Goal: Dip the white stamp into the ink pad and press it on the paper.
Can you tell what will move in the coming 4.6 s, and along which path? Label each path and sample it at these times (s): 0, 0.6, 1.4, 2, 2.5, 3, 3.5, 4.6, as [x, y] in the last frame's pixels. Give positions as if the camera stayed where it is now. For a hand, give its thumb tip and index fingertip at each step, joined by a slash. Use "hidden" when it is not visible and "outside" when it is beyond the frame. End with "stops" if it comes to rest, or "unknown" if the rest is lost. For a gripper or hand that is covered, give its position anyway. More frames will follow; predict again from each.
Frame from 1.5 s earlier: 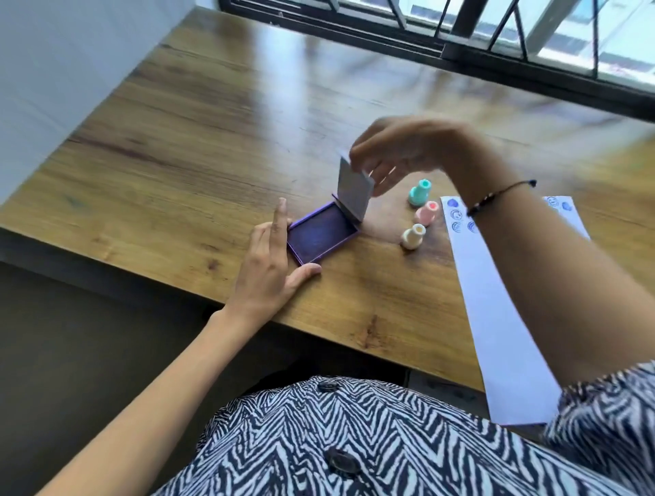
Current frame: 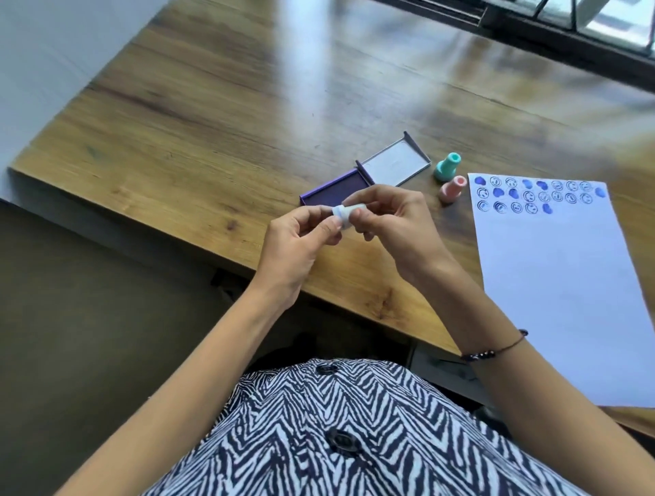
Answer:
white stamp: [350, 215] [336, 200] [331, 199] [437, 177] [585, 204] [570, 204] [560, 209] [624, 235]
white stamp cap: [337, 215] [309, 202] [308, 202] [356, 189] [559, 244] [555, 246] [554, 247] [559, 233]
left hand: [339, 218]/[342, 211] [307, 190]/[312, 199] [307, 194]/[312, 203] [361, 184]/[365, 194] [561, 247]/[549, 235] [559, 249]/[547, 237] [559, 253]/[549, 237] [564, 239]/[556, 230]
right hand: [350, 214]/[344, 207] [342, 189]/[338, 186] [341, 186]/[329, 187] [440, 181]/[437, 165] [582, 206]/[579, 198] [583, 202]/[574, 193] [585, 200]/[572, 197] [608, 229]/[620, 226]

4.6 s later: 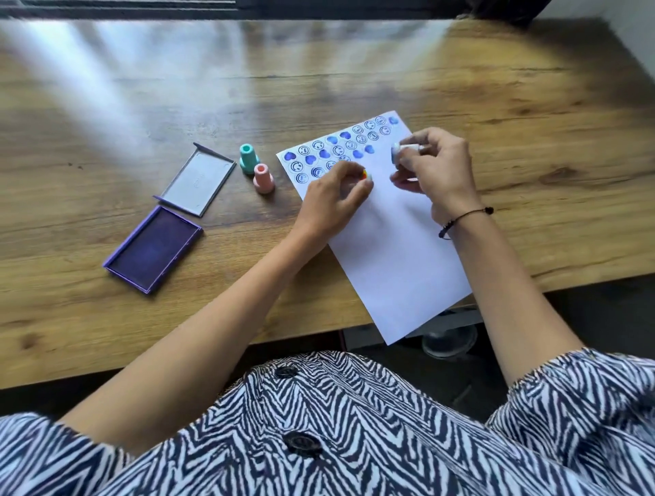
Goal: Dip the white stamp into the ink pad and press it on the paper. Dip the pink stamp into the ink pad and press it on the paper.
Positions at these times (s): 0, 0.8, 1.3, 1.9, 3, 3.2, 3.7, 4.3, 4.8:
white stamp: [404, 153] [320, 187] [278, 221] [284, 219] stops
pink stamp: [263, 178] [263, 178] [263, 178] [215, 195] [145, 255] [133, 241] [256, 186] [388, 127] [387, 133]
white stamp cap: [365, 174] [307, 190] hidden hidden hidden hidden hidden hidden hidden
pink stamp cap: hidden hidden hidden [198, 207] [74, 274] [73, 265] [88, 247] [376, 153] [392, 175]
left hand: [369, 178]/[364, 172] [308, 194]/[310, 189] [254, 222]/[254, 206] [196, 210]/[195, 201] [75, 267]/[90, 276] [76, 259]/[93, 269] [92, 241]/[107, 250] [380, 154]/[376, 156] [396, 176]/[386, 170]
right hand: [398, 153]/[400, 147] [312, 181]/[314, 185] [269, 221]/[277, 206] [214, 187]/[209, 189] [139, 244]/[130, 247] [126, 232]/[121, 236] [133, 234]/[125, 241] [381, 128]/[381, 119] [387, 131]/[381, 128]

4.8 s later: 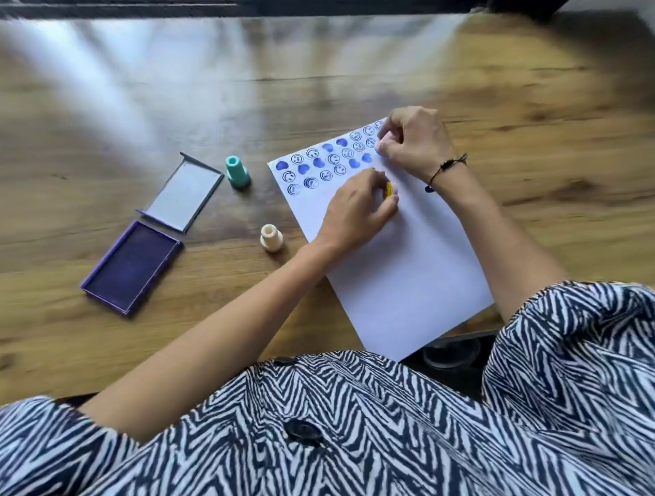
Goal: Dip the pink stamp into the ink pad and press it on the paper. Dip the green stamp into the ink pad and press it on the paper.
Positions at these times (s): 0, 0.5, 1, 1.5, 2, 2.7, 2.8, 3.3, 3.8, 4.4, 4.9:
pink stamp: [386, 142] [379, 149] [377, 151] [415, 136] [389, 159] [260, 196] [259, 201] stops
green stamp: [237, 172] [237, 172] [237, 172] [237, 172] [237, 172] [237, 172] [237, 172] [225, 172] [94, 234] [119, 264] [126, 268]
pink stamp cap: [389, 189] [389, 191] [389, 194] [388, 193] [372, 174] [250, 197] hidden hidden hidden hidden hidden
green stamp cap: hidden hidden hidden hidden hidden hidden hidden hidden [62, 253] [39, 285] [56, 278]
left hand: [392, 191]/[383, 183] [390, 191]/[380, 187] [392, 195]/[382, 191] [393, 193]/[383, 190] [374, 175]/[373, 169] [248, 192]/[245, 187] [230, 200]/[230, 192] [181, 207]/[185, 201] [53, 247]/[61, 253] [33, 277]/[40, 288] [52, 272]/[55, 282]
right hand: [386, 141]/[379, 136] [386, 143]/[377, 141] [387, 141]/[376, 139] [408, 137]/[412, 130] [380, 153]/[387, 150] [258, 192]/[259, 184] [256, 196]/[255, 185] [213, 170]/[210, 157] [93, 236]/[68, 235] [117, 254]/[101, 256] [123, 257]/[107, 257]

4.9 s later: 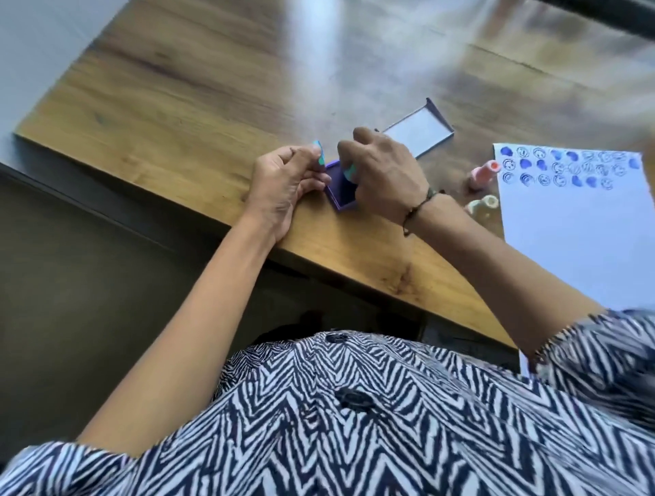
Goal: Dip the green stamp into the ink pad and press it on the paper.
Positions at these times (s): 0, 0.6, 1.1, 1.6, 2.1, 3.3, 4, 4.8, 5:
green stamp: [351, 173] [605, 138] [651, 181] [630, 181] [623, 181] outside outside [443, 180] [444, 180]
green stamp cap: [319, 153] [548, 139] [640, 220] [640, 220] [637, 221] [635, 213] outside hidden hidden
left hand: [318, 147]/[319, 156] [551, 146]/[548, 147] [643, 223]/[629, 211] [641, 224]/[628, 213] [637, 223]/[628, 210] [636, 219]/[624, 207] [650, 194]/[653, 192] [422, 159]/[426, 144] [426, 148]/[413, 114]
right hand: [363, 163]/[348, 157] [602, 146]/[601, 130] [654, 181]/[651, 171] [640, 177]/[636, 167] [644, 180]/[633, 172] outside outside [456, 165]/[446, 160] [444, 167]/[446, 154]

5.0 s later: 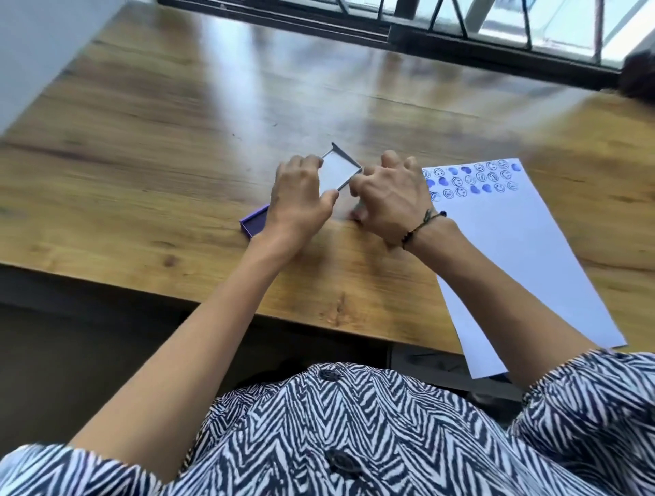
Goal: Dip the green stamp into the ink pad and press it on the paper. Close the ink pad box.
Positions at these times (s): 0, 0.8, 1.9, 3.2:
ink pad box lid: [336, 170] [312, 130] [278, 228] [277, 227]
left hand: [334, 186]/[317, 159] [322, 164]/[294, 129] [273, 282]/[220, 174] [277, 278]/[222, 172]
right hand: [355, 199]/[355, 187] [333, 87]/[316, 141] [270, 264]/[294, 212] [265, 263]/[291, 232]

